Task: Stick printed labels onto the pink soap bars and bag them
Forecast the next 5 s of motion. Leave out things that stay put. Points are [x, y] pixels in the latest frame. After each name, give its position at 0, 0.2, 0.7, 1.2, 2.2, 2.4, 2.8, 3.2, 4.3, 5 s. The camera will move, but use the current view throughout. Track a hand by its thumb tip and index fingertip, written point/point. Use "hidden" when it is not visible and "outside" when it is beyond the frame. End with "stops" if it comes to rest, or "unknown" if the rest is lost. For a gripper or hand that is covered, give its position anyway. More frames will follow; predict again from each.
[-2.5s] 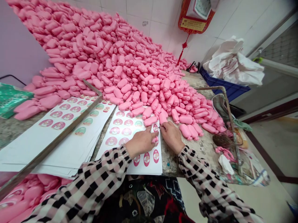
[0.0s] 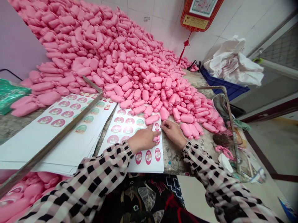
pink soap bar: [155, 139] [155, 139] [155, 139] [156, 139] [144, 142] [146, 143] [146, 144] [146, 144] [149, 146] [147, 161]
oval pink printed label: [157, 126] [157, 126] [157, 126] [157, 127] [153, 137] [151, 140] [148, 143] [148, 143] [151, 145] [148, 160]
left hand: [158, 143]/[161, 133] [158, 143]/[161, 133] [158, 143]/[161, 133] [159, 144]/[162, 132] [139, 126]/[149, 131] [139, 127]/[150, 133] [138, 128]/[154, 133] [138, 128]/[154, 132] [159, 155]/[157, 142] [158, 164]/[155, 158]
right hand: [162, 126]/[162, 128] [162, 125]/[161, 126] [161, 123]/[161, 125] [159, 125]/[162, 127] [155, 137]/[160, 138] [153, 140]/[158, 142] [151, 143]/[154, 145] [151, 143]/[153, 145] [154, 146]/[156, 146] [150, 150]/[153, 147]

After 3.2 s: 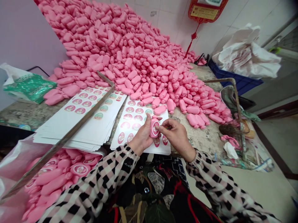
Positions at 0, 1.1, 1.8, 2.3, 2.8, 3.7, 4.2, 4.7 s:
pink soap bar: [155, 128] [157, 129] [156, 140] hidden hidden hidden hidden hidden
pink soap bar: [171, 106] [171, 106] [171, 106] [171, 106] [173, 106] [157, 139] [163, 140] [163, 140]
oval pink printed label: [156, 128] [159, 129] [157, 140] hidden hidden hidden hidden hidden
left hand: [147, 113]/[161, 118] [166, 134]/[165, 126] [166, 142]/[163, 139] unknown
right hand: [159, 126]/[161, 129] [161, 129]/[163, 130] [159, 131]/[161, 130] [171, 112]/[172, 112] [172, 111]/[175, 107] [173, 126]/[171, 126] [170, 125]/[171, 127] [170, 125]/[170, 128]

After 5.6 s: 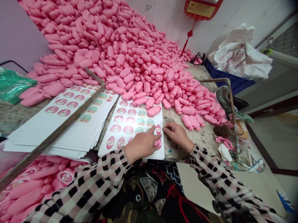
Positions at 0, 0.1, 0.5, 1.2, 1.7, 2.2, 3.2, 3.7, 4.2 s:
pink soap bar: [157, 143] [157, 143] [157, 143] [157, 144] [157, 145] [157, 145] [146, 139] stops
oval pink printed label: [158, 129] [158, 129] [158, 129] [158, 129] [158, 129] [158, 129] [164, 125] [146, 137] [146, 139]
left hand: [158, 147]/[161, 136] [158, 147]/[161, 136] [159, 147]/[161, 137] [158, 149]/[162, 138] [158, 149]/[162, 138] [158, 150]/[163, 138] [151, 131]/[155, 133] [137, 123]/[152, 129] [140, 124]/[152, 131]
right hand: [164, 128]/[164, 130] [164, 128]/[164, 130] [163, 125]/[163, 127] [163, 129]/[165, 131] [163, 131]/[164, 134] [164, 127]/[164, 130] [166, 126]/[170, 130] [151, 137]/[155, 139] [150, 138]/[153, 141]

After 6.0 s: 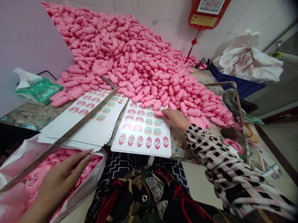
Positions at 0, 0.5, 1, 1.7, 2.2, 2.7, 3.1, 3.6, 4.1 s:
pink soap bar: [160, 114] [158, 160] [162, 156] stops
right hand: [165, 118]/[162, 113] [164, 164]/[158, 156] [173, 139]/[172, 141] [172, 138]/[172, 140] [174, 138]/[173, 140] [173, 139]/[173, 141] stops

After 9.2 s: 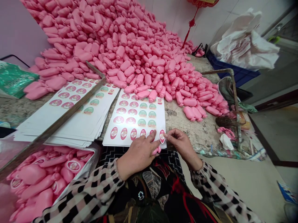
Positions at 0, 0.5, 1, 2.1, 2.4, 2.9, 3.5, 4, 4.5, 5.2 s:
pink soap bar: [156, 151] [156, 150] [155, 150] [139, 143] [137, 144] [137, 142] [136, 142] [136, 142] [138, 143] [147, 154]
oval pink printed label: [162, 136] [162, 136] [161, 136] [153, 131] [144, 134] [138, 139] [137, 140] [137, 140] [140, 146] [149, 152]
left hand: [156, 153]/[159, 145] [155, 153]/[159, 143] [157, 153]/[158, 145] [149, 135]/[149, 133] [135, 125]/[145, 133] [131, 125]/[145, 130] [127, 124]/[144, 130] [127, 124]/[144, 130] [145, 137]/[146, 134] [148, 139]/[155, 148]
right hand: [166, 135]/[169, 138] [166, 135]/[168, 138] [164, 135]/[167, 138] [157, 131]/[161, 133] [148, 133]/[153, 135] [143, 138]/[146, 140] [142, 140]/[144, 142] [142, 140]/[144, 142] [146, 143]/[146, 143] [164, 142]/[167, 135]

